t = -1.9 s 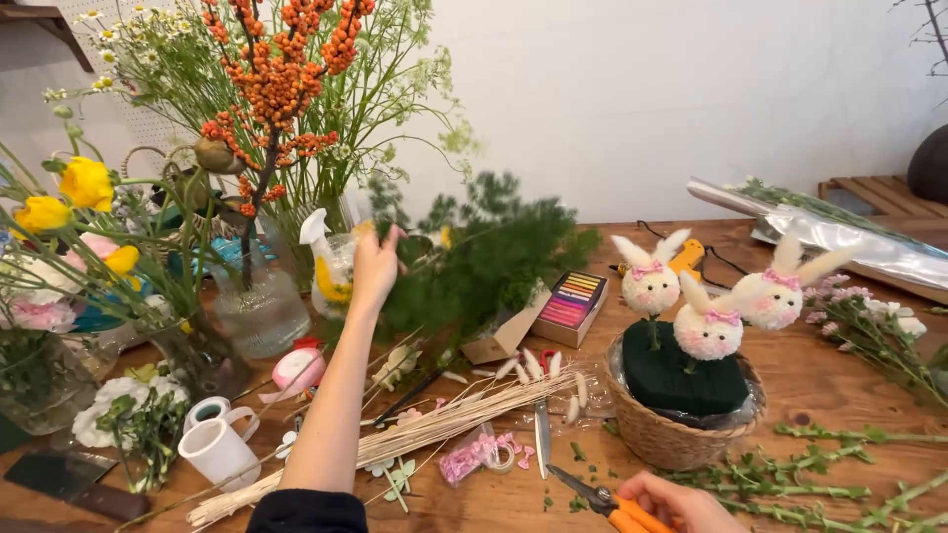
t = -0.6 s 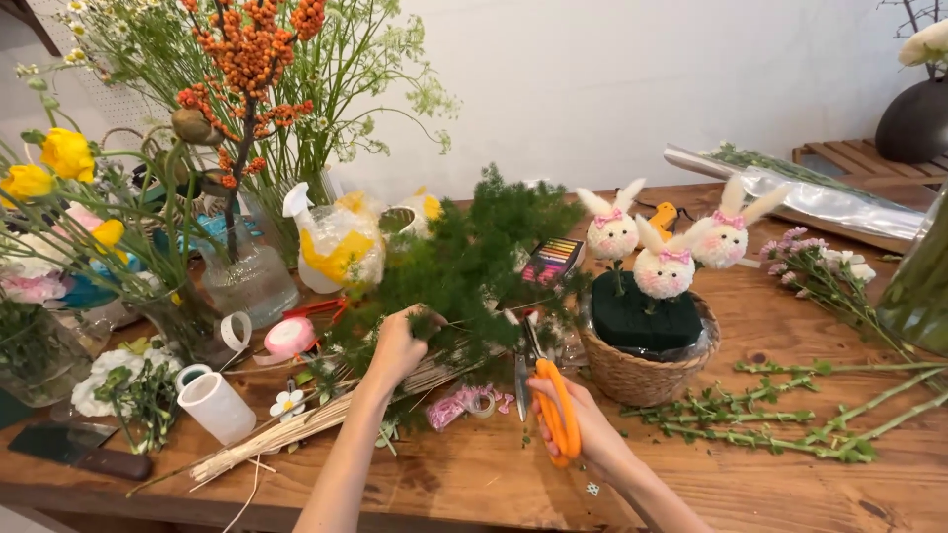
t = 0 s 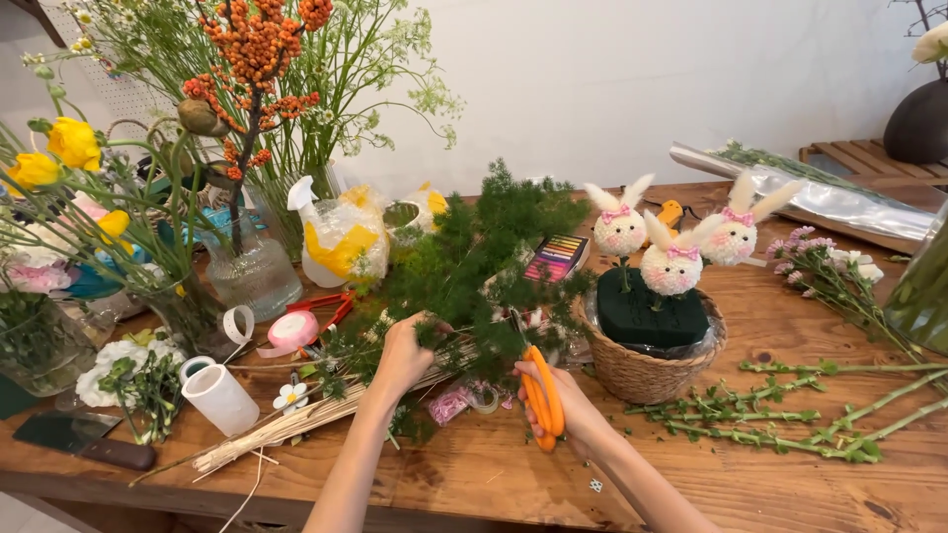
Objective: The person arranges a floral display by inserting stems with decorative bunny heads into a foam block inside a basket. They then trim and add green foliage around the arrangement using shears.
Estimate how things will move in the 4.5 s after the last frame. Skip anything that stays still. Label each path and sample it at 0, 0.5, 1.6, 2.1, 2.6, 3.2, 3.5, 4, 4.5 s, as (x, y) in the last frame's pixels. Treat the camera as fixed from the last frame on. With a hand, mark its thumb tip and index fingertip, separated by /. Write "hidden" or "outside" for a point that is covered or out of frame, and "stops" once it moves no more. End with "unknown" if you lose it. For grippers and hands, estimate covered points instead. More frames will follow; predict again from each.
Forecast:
orange-handled shears: (538, 381) (536, 369) (749, 493) outside outside (715, 522) (693, 504) (654, 485) (659, 478)
small fern sprig: hidden hidden (637, 386) (658, 416) (657, 412) (650, 412) (633, 401) (615, 392) (592, 349)
left hand: (422, 354)/(451, 331) (529, 292)/(523, 283) (609, 407)/(603, 397) (641, 461)/(636, 471) (646, 464)/(646, 465) (640, 461)/(639, 455) (624, 440)/(625, 436) (603, 407)/(593, 392) (597, 371)/(599, 369)
right hand: (516, 364)/(511, 374) (526, 356)/(516, 357) (723, 515)/(718, 463) outside/(728, 514) outside/(709, 512) outside/(710, 489) (671, 519)/(669, 484) (652, 497)/(658, 455) (664, 498)/(662, 454)

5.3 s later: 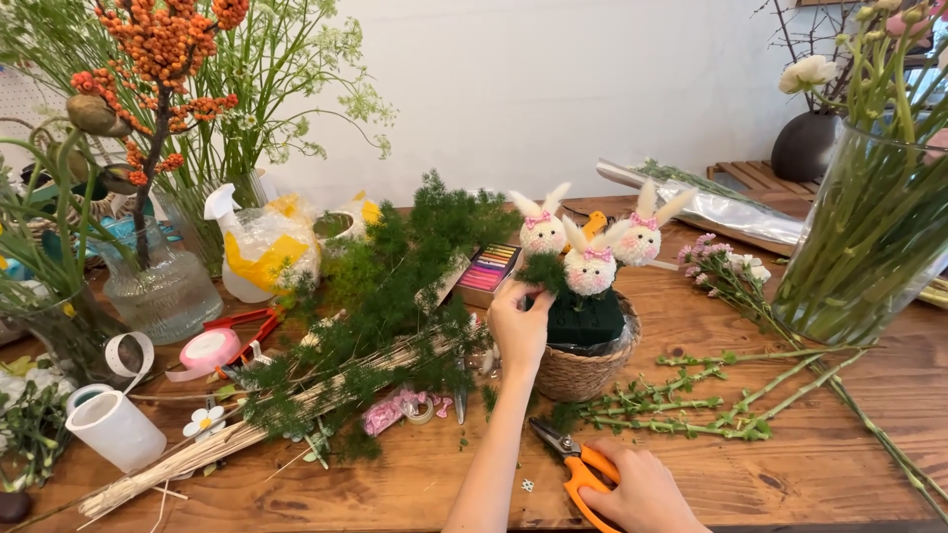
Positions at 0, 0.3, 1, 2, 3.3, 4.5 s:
orange-handled shears: (584, 469) (583, 469) (584, 468) (583, 469) (615, 476) (630, 469)
small fern sprig: (542, 272) (545, 274) (549, 280) (555, 288) (549, 292) (549, 292)
small fern sprig: hidden hidden hidden hidden (543, 373) (635, 266)
left hand: (552, 291)/(552, 291) (561, 294)/(557, 294) (563, 301)/(553, 298) (548, 306)/(557, 288) (522, 403)/(527, 401) (584, 319)/(593, 316)
right hand: (581, 484)/(584, 447) (581, 484)/(587, 446) (579, 484)/(585, 451) (580, 485)/(584, 450) (622, 499)/(616, 452) (624, 292)/(618, 297)

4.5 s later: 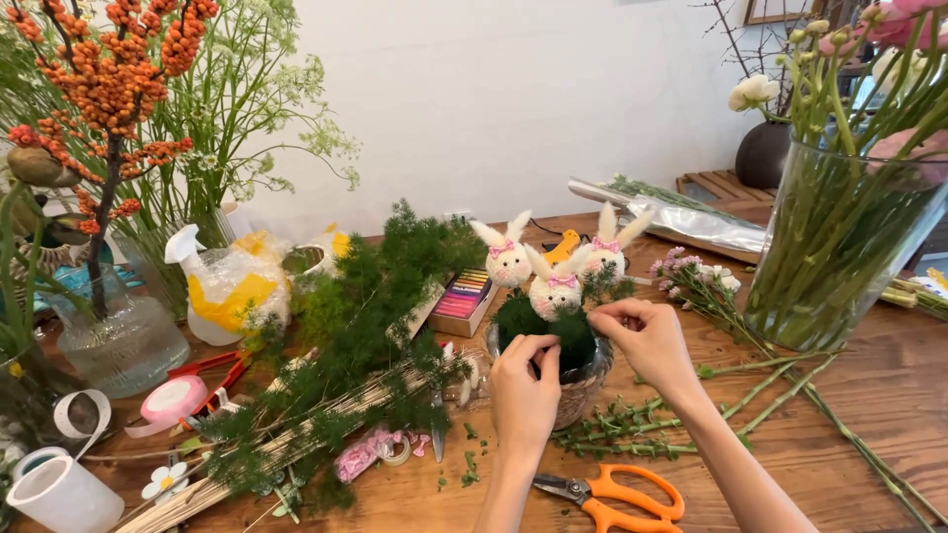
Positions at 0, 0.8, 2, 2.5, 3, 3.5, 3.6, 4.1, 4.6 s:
orange-handled shears: (613, 497) (613, 497) (613, 497) (613, 497) (592, 499) (484, 493) (484, 476) (458, 442) (419, 429)
large feathery fern branch: (363, 333) (363, 333) (363, 333) (363, 333) (363, 333) (363, 333) (363, 333) (353, 326) (345, 326)
left hand: (553, 348)/(562, 344) (536, 348)/(546, 344) (545, 340)/(542, 328) (412, 386)/(420, 374) (220, 389)/(231, 378) (388, 362)/(405, 360) (386, 355)/(410, 348) (392, 350)/(378, 326) (403, 347)/(401, 350)
right hand: (591, 317)/(586, 321) (576, 321)/(571, 325) (574, 324)/(574, 320) (628, 435)/(611, 415) (593, 525)/(599, 487) (470, 511)/(470, 489) (469, 491)/(470, 466) (442, 458)/(448, 439) (411, 435)/(440, 405)

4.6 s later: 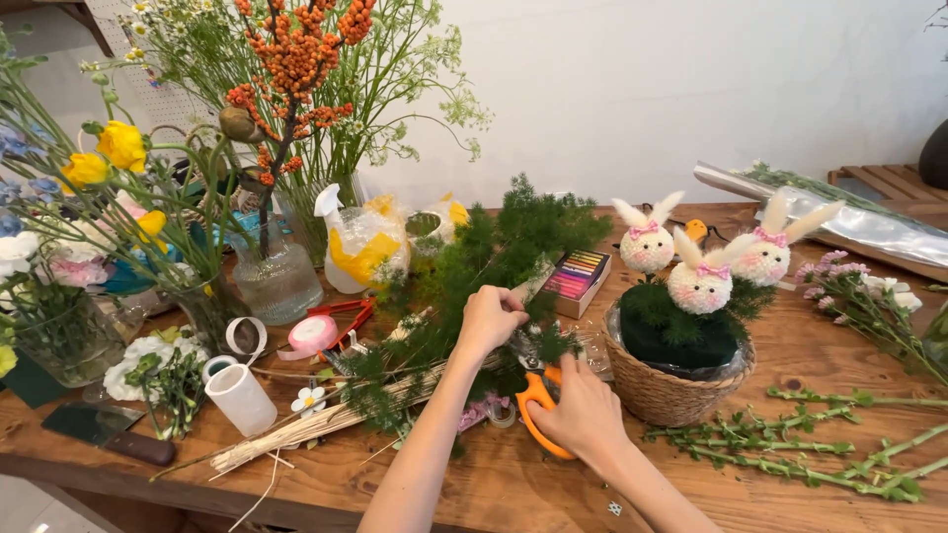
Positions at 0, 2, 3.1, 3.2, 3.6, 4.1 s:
orange-handled shears: (539, 397) hidden (543, 408) (539, 399) (535, 386) (659, 484)
large feathery fern branch: (468, 289) (501, 293) (474, 297) (471, 296) (476, 289) (489, 305)
small fern sprig: (539, 308) (698, 336) stops
small fern sprig: hidden hidden (526, 322) (525, 320) (532, 319) (592, 389)
left hand: (527, 317)/(525, 319) (726, 345)/(708, 325) (500, 331)/(495, 335) (499, 330)/(495, 332) (502, 329)/(499, 335) (560, 413)/(563, 411)

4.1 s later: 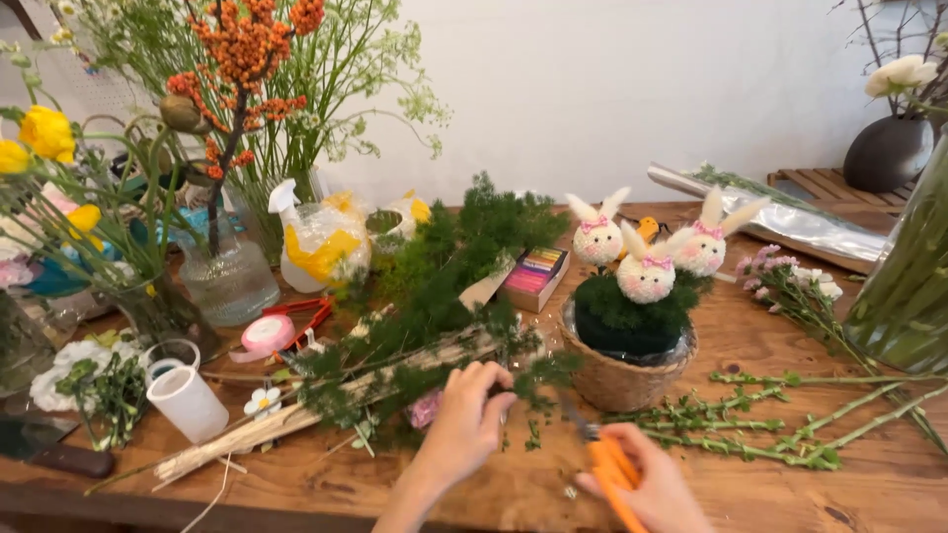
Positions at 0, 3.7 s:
orange-handled shears: (604, 459) (677, 478)
left hand: (512, 397)/(515, 395) (477, 259)/(484, 240)
right hand: (576, 480)/(593, 441) (672, 494)/(676, 465)

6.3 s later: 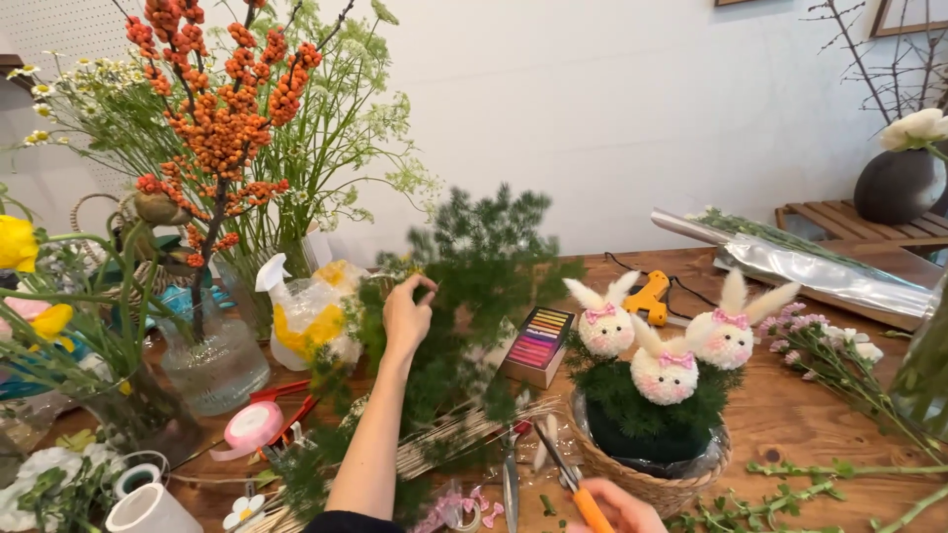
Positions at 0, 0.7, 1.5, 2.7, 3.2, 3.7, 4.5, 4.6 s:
orange-handled shears: (581, 496) (522, 343) (520, 338) (504, 342) (503, 349) (508, 346) stops
left hand: (424, 300)/(434, 294) (441, 309)/(444, 306) stops
right hand: (561, 520)/(560, 490) (500, 318)/(509, 335) (497, 310)/(503, 332) (473, 325)/(500, 330) (494, 351)/(516, 327) (501, 346)/(523, 323) stops

